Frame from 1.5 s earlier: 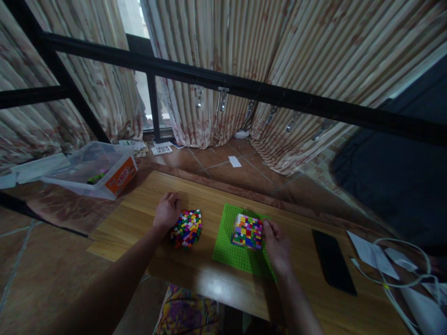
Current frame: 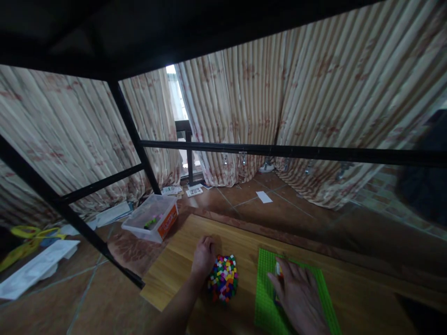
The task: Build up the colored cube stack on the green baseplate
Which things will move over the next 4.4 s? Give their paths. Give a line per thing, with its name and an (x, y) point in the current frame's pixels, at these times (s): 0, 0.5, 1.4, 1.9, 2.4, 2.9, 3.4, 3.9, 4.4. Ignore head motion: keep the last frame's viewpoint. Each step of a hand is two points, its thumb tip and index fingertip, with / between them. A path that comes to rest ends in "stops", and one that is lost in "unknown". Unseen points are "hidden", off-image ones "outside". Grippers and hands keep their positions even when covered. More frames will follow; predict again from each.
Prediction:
small white cube: hidden hidden hidden (243, 277) (263, 282) (289, 289) (288, 276) (279, 280) hidden
right hand: (270, 273)/(274, 260) (284, 276)/(287, 264) (239, 270)/(229, 266) (239, 278)/(236, 278) (244, 280)/(241, 282) (291, 290)/(281, 286) (293, 280)/(285, 275) (295, 280)/(287, 278) (279, 279)/(274, 280)

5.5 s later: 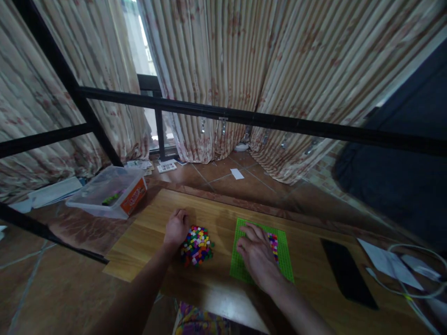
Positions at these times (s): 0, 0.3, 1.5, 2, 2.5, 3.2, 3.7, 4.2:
right hand: (243, 245)/(238, 250) (286, 247)/(283, 248) (278, 246)/(279, 248) (276, 245)/(279, 252) (274, 243)/(277, 249) (279, 244)/(276, 250) (282, 250)/(280, 250) (282, 249)/(277, 249)

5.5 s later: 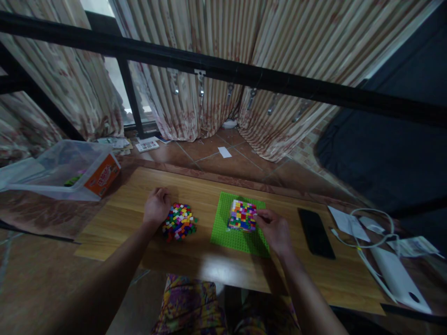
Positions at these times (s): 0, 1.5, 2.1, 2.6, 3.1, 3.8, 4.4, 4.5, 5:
small dark green cube: hidden (193, 231) (193, 231) (195, 233) (209, 235) (252, 216) (252, 213) stops
right hand: (255, 215)/(254, 214) (253, 211)/(253, 214) (225, 225)/(221, 224) (194, 233)/(192, 233) (210, 238)/(204, 234) (254, 216)/(251, 214) (253, 215)/(253, 213) stops

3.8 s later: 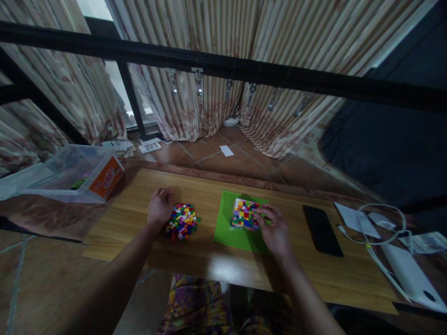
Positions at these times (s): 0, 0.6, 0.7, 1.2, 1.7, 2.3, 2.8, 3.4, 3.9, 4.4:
left hand: (169, 196)/(173, 195) (169, 196)/(173, 195) (169, 196)/(173, 195) (169, 196)/(172, 195) (168, 195)/(172, 195) (167, 195)/(172, 196) (159, 190)/(164, 193) (225, 268)/(229, 251) (241, 267)/(243, 248) (188, 265)/(194, 254)
right hand: (257, 214)/(254, 212) (256, 213)/(256, 211) (256, 213)/(257, 212) (257, 212)/(258, 212) (264, 214)/(262, 212) (261, 227)/(256, 224) (261, 228)/(254, 225) (263, 236)/(256, 230) (262, 245)/(255, 241) (257, 253)/(254, 248)

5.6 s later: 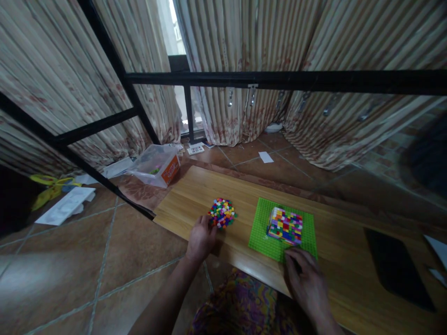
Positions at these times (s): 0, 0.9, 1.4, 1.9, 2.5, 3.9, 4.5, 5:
small orange cube: hidden (230, 230) (255, 255) (263, 270) (223, 227) hidden hidden hidden
left hand: (214, 226)/(213, 220) (232, 232)/(230, 226) (256, 254)/(254, 254) (264, 270)/(261, 266) (226, 229)/(225, 233) (223, 229)/(226, 223) (223, 229)/(227, 224) (223, 226)/(224, 220)
right hand: (288, 259)/(284, 254) (272, 256)/(267, 247) (255, 255)/(249, 255) (263, 271)/(259, 272) (241, 226)/(235, 228) (240, 210)/(237, 212) (232, 216)/(227, 210) (231, 215)/(230, 216)

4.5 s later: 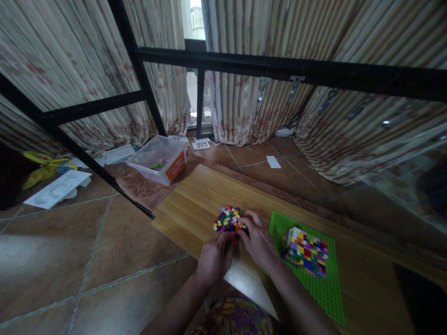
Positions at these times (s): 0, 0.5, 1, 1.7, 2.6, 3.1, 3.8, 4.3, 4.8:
small orange cube: hidden hidden (245, 250) (236, 251) (240, 258) hidden hidden hidden hidden
small orange cube: hidden (243, 230) (246, 250) (238, 250) (241, 257) hidden hidden hidden hidden
left hand: (233, 245)/(236, 239) (233, 242)/(234, 234) (247, 255)/(245, 254) (240, 254)/(236, 253) (245, 260)/(239, 262) (227, 248)/(227, 247) (224, 247)/(227, 237) (227, 246)/(232, 237) (216, 232)/(219, 219)
right hand: (242, 230)/(237, 222) (244, 231)/(243, 231) (249, 254)/(246, 249) (247, 245)/(240, 245) (242, 255)/(238, 260) (245, 245)/(241, 249) (237, 241)/(231, 239) (250, 246)/(242, 241) (241, 228)/(234, 224)

